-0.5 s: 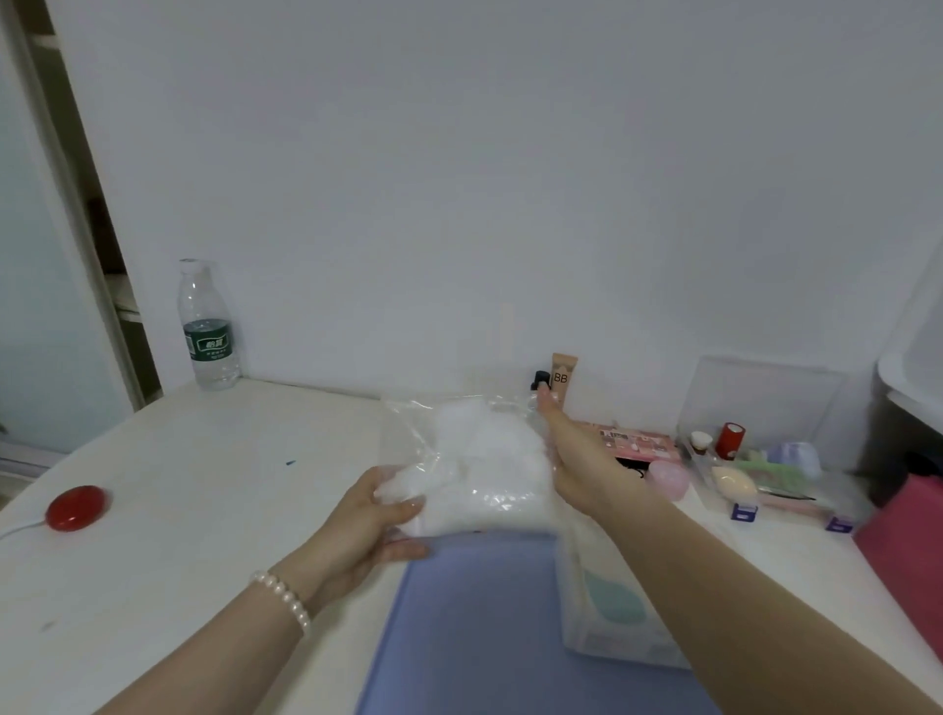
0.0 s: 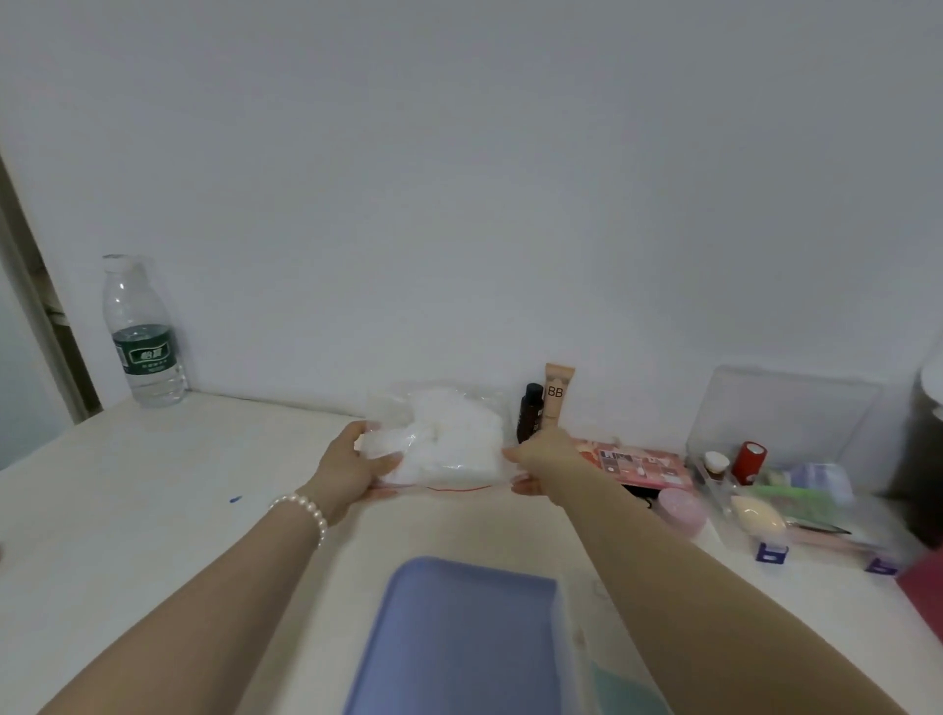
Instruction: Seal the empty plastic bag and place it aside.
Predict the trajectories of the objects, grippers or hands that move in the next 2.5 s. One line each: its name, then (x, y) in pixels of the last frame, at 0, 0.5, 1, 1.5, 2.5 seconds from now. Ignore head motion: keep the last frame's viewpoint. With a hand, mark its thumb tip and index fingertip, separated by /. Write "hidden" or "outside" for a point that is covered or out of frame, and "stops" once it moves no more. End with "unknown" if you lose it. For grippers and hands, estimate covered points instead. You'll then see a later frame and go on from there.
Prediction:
clear plastic bag with white cotton: (439, 441) (446, 451) (458, 461) (449, 489) (449, 489)
white box of cosmetic pads: (611, 660) (611, 660) (611, 660) (681, 686) (585, 596)
left hand: (402, 457)/(386, 432) (423, 436)/(420, 402) (468, 477)/(472, 433) outside/(490, 625) outside/(538, 576)
right hand: (502, 454)/(516, 450) (492, 452)/(496, 415) (500, 458)/(512, 461) outside/(737, 602) (612, 700)/(622, 594)

